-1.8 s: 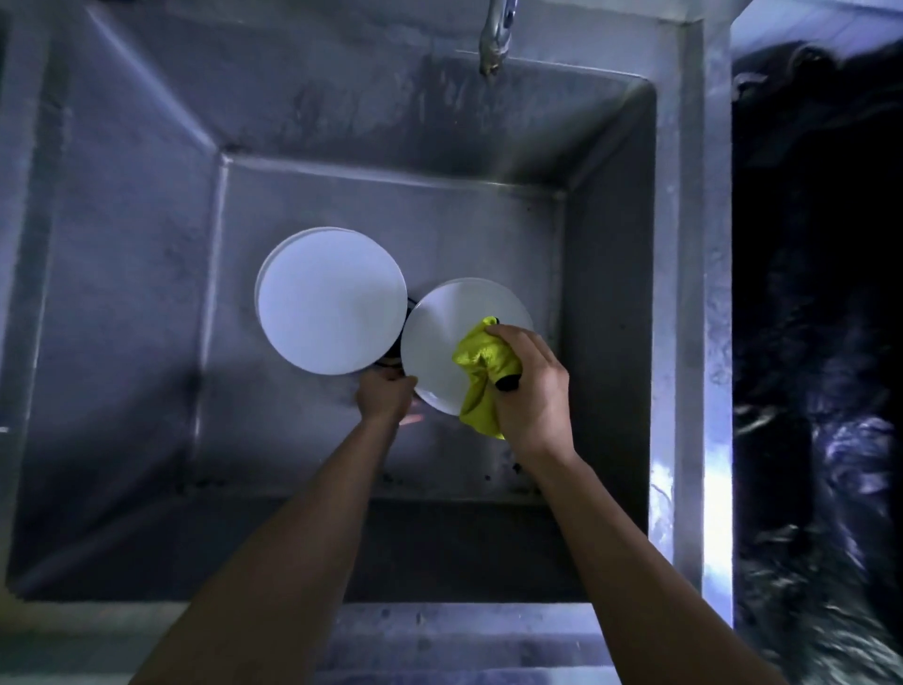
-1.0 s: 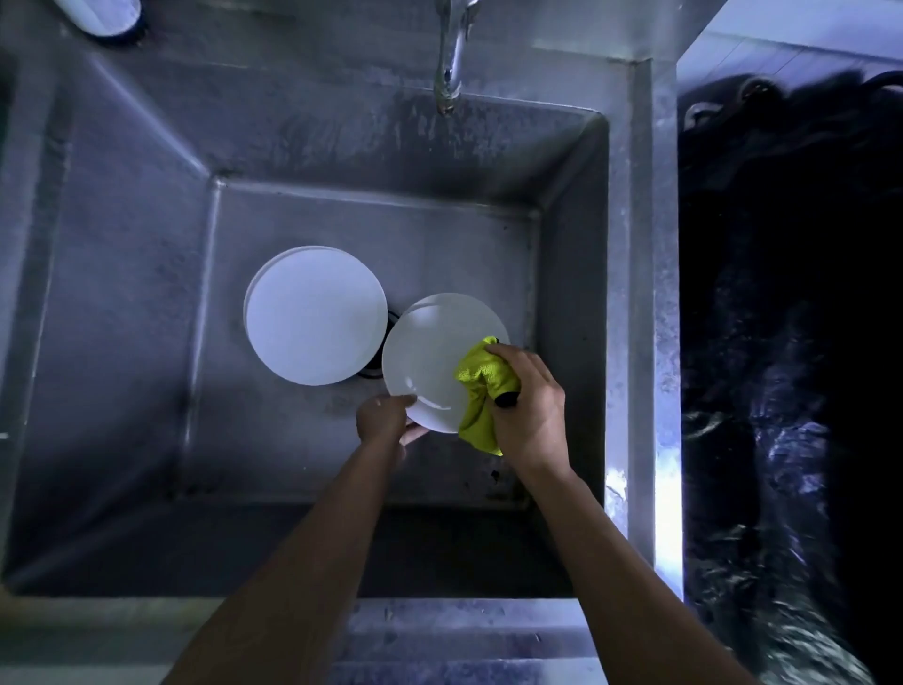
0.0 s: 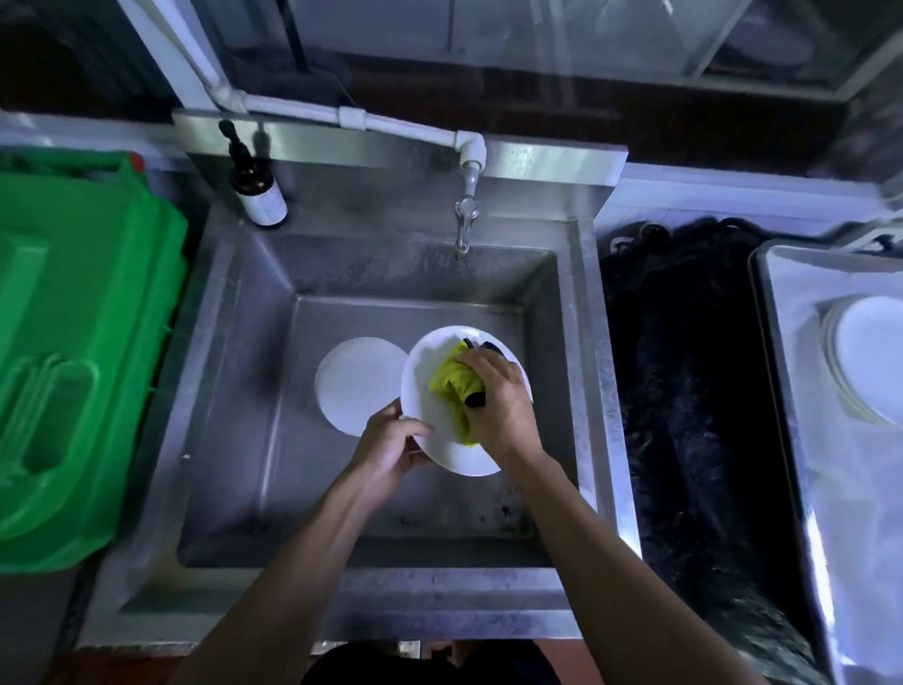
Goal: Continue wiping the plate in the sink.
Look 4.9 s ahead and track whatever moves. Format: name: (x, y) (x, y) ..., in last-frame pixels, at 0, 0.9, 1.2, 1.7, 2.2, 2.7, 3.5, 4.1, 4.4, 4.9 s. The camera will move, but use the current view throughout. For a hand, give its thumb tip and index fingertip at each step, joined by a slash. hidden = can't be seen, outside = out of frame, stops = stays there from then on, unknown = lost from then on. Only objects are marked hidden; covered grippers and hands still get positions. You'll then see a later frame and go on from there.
yellow and black cloth: (461, 384) (483, 344) (489, 325) (452, 305) (495, 323) (485, 388) (518, 347) (479, 329) (502, 327) (486, 385)
round white plate: (464, 400) (464, 378) (470, 385) (481, 415) (476, 387) (480, 372) (499, 398) (548, 447) (528, 446) (493, 392)
left hand: (430, 437)/(440, 406) (417, 420)/(433, 383) (415, 421)/(426, 385) (411, 430)/(427, 397) (426, 426)/(426, 392) (414, 378)/(421, 369) (435, 434)/(427, 392) (454, 450)/(460, 412) (445, 458)/(451, 428) (438, 436)/(440, 397)
right hand: (468, 407)/(457, 362) (440, 381)/(451, 328) (448, 365)/(449, 314) (416, 350)/(409, 294) (474, 355)/(476, 309) (449, 418)/(446, 371) (500, 390)/(492, 340) (446, 377)/(431, 318) (476, 345)/(476, 296) (458, 413)/(464, 360)

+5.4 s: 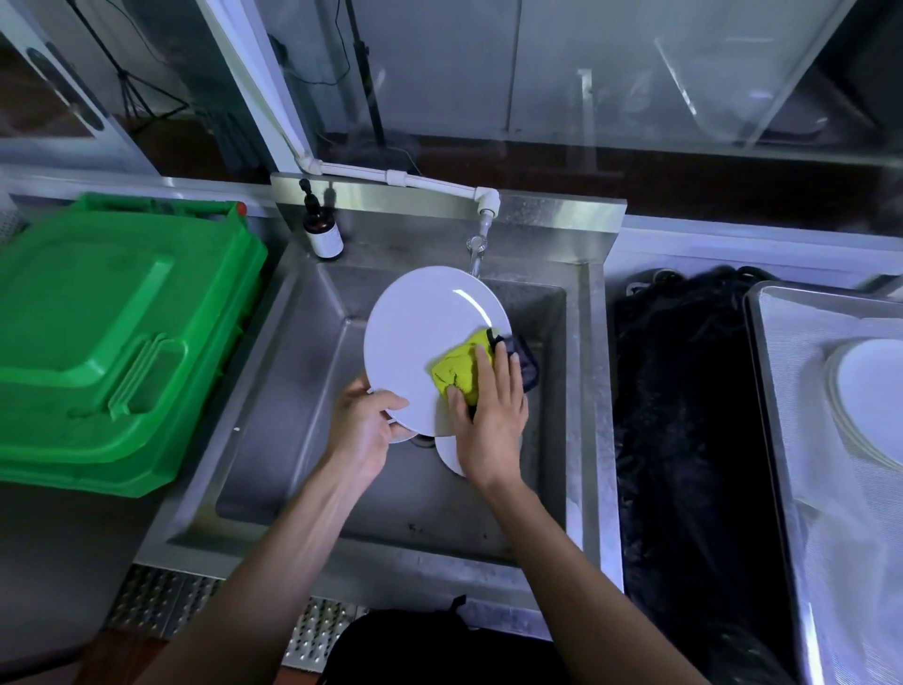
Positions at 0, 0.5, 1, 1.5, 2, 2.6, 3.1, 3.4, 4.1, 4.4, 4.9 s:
yellow and black cloth: (480, 366) (493, 368) (501, 364) (505, 354) (505, 369) (501, 388) (433, 358) (410, 352) (437, 340) (434, 319) (384, 313)
round white plate: (439, 352) (433, 347) (436, 374) (442, 375) (443, 375) (427, 367) (403, 348) (390, 337) (383, 328) (379, 350) (386, 382)
left hand: (405, 407)/(409, 373) (391, 399)/(397, 369) (381, 387)/(386, 371) (392, 378)/(410, 369) (391, 355)/(428, 396) (404, 366)/(405, 353) (392, 356)/(403, 338) (375, 343)/(390, 330) (362, 354)/(378, 331) (349, 370)/(367, 349) (359, 387)/(379, 366)
right hand: (457, 386)/(482, 348) (481, 367)/(518, 332) (485, 375)/(513, 328) (511, 374)/(507, 337) (521, 388)/(510, 351) (509, 413)/(500, 363) (418, 376)/(429, 334) (378, 369)/(398, 334) (433, 332)/(459, 309) (430, 320)/(447, 291) (347, 341)/(351, 307)

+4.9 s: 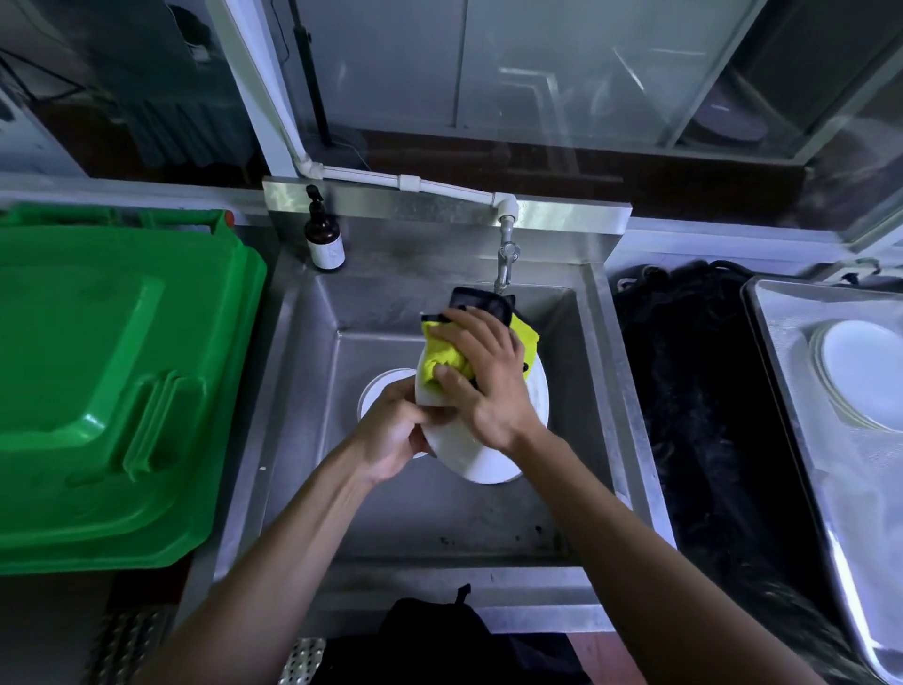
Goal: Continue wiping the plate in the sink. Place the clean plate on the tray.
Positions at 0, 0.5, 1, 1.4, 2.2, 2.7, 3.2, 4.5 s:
yellow and black cloth: (476, 335) (466, 334) (485, 375) (519, 405) (529, 369) (524, 373) (643, 374) outside
round white plate: (483, 405) (469, 408) (457, 389) (485, 392) (499, 410) (496, 393) (590, 349) (893, 400)
left hand: (457, 414)/(470, 389) (447, 421)/(458, 390) (445, 411)/(450, 387) (467, 412)/(473, 387) (468, 422)/(481, 406) (485, 405)/(496, 390) (548, 371)/(584, 363) (841, 412)/(896, 416)
right hand: (441, 367)/(434, 329) (439, 346)/(433, 313) (475, 385)/(480, 355) (513, 414)/(533, 388) (525, 379)/(538, 338) (522, 396)/(530, 351) (640, 397)/(655, 353) outside

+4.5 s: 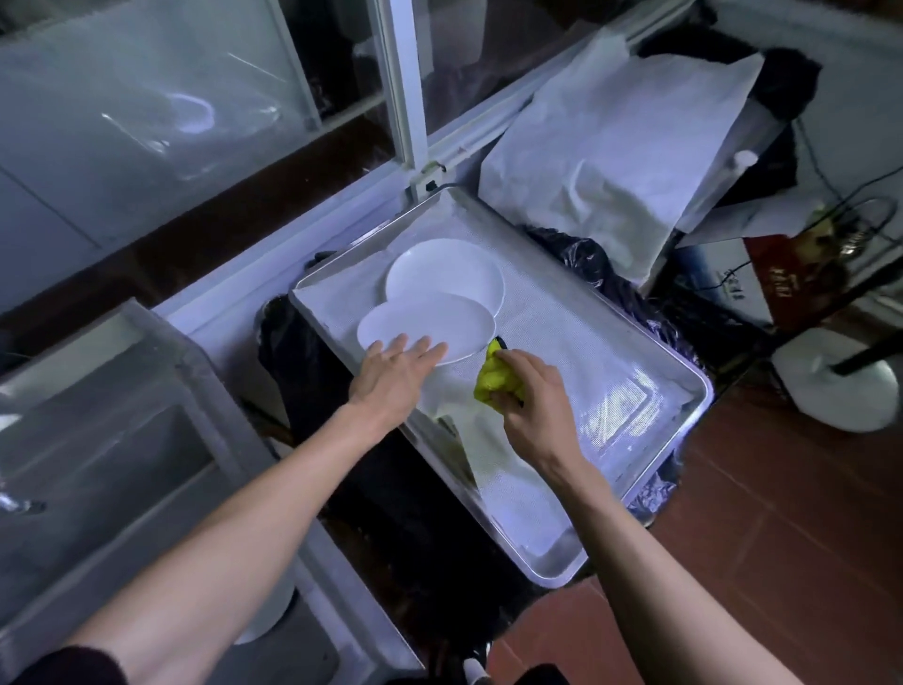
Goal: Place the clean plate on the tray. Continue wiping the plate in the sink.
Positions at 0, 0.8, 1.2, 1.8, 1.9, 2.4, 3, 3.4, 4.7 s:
yellow and black cloth: (495, 376) (499, 351) (494, 349) (399, 371) (357, 395) (135, 571) (112, 628) (176, 589) (208, 576)
round white plate: (425, 329) (443, 289) stops
round white plate: (254, 600) (254, 600) (254, 600) (254, 600) (254, 600) (254, 600) (254, 600) (254, 600) (229, 581)
left hand: (400, 371)/(443, 336) (435, 347)/(455, 305) (445, 348)/(447, 313) (367, 418)/(363, 391) (333, 438)/(328, 410) (93, 631)/(100, 630) outside/(102, 672) (182, 652)/(188, 639) (213, 619)/(206, 591)
right hand: (495, 398)/(496, 355) (501, 375)/(503, 334) (496, 374)/(496, 334) (406, 396)/(394, 353) (366, 416)/(350, 372) (156, 588)/(122, 551) (129, 641)/(101, 608) (187, 599)/(167, 571) (214, 590)/(200, 558)

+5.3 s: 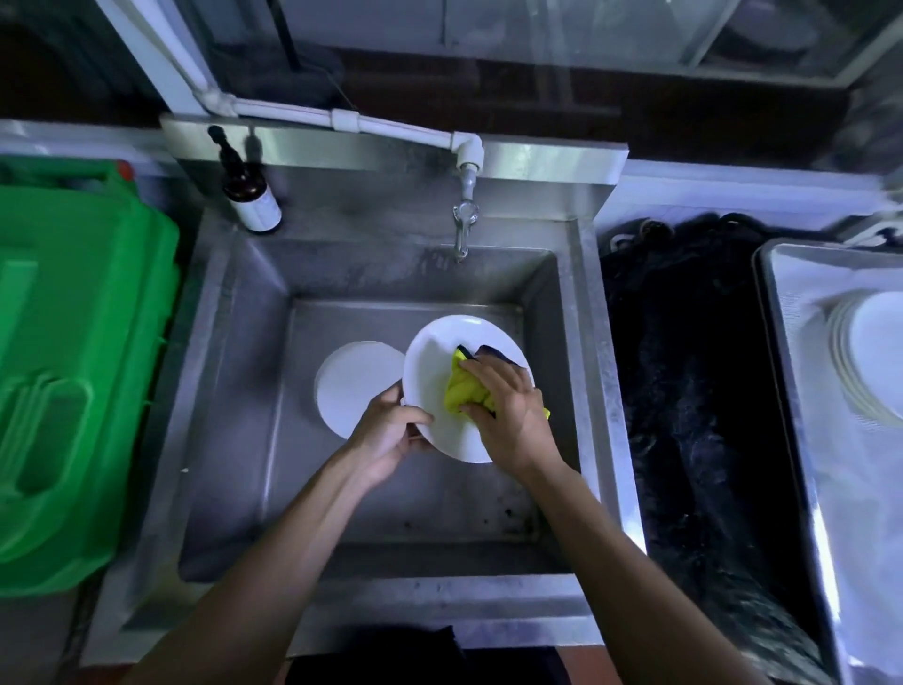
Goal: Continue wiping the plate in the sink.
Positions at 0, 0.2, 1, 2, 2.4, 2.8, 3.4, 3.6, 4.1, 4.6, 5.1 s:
yellow and black cloth: (477, 381) (484, 378) (412, 350) (446, 373) (394, 383) (403, 393) (443, 338) (427, 332) (359, 351) (439, 328) (404, 395)
round white plate: (468, 388) (465, 382) (454, 410) (407, 383) (395, 361) (385, 361) (394, 382) (403, 388) (422, 403) (393, 377) (394, 363)
left hand: (430, 424)/(440, 389) (415, 423)/(427, 385) (372, 460)/(389, 414) (357, 443)/(371, 399) (348, 433)/(361, 382) (342, 439)/(345, 387) (325, 447)/(348, 399) (323, 446)/(350, 399) (334, 463)/(355, 432) (334, 453)/(347, 395) (347, 446)/(360, 389)
right hand: (469, 406)/(463, 360) (444, 404)/(446, 357) (367, 389)/(360, 332) (421, 375)/(435, 335) (362, 385)/(379, 340) (383, 400)/(396, 356) (420, 355)/(423, 309) (394, 354)/(389, 307) (320, 386)/(305, 330) (413, 334)/(419, 290) (380, 404)/(393, 355)

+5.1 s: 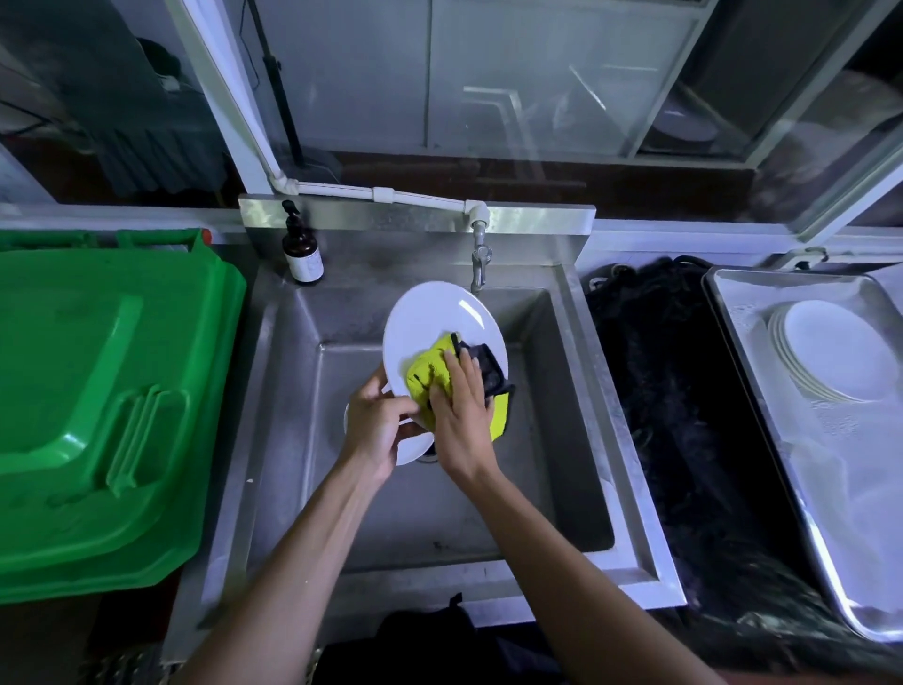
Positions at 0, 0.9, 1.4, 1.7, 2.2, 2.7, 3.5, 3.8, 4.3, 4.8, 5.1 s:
yellow and black cloth: (457, 379) (482, 377) (491, 377) (491, 376) (501, 366) (493, 380) (478, 374) (440, 367) (451, 370) (485, 347) (478, 324)
round white plate: (444, 359) (430, 358) (428, 390) (429, 398) (452, 386) (439, 381) (418, 352) (421, 356) (422, 356) (427, 351) (438, 368)
left hand: (418, 418)/(426, 373) (394, 413)/(399, 378) (372, 408)/(395, 382) (378, 397)/(402, 383) (407, 386)/(440, 350) (409, 358)/(427, 379) (392, 368)/(395, 348) (394, 372)/(402, 353) (400, 377)/(407, 354) (401, 382)/(412, 349) (405, 398)/(416, 370)
right hand: (440, 385)/(446, 349) (474, 375)/(510, 343) (482, 379)/(506, 335) (482, 383)/(496, 338) (517, 387)/(508, 348) (506, 391)/(501, 363) (475, 401)/(483, 344) (433, 383)/(428, 344) (435, 388)/(437, 357) (494, 337)/(497, 313) (487, 321)/(485, 295)

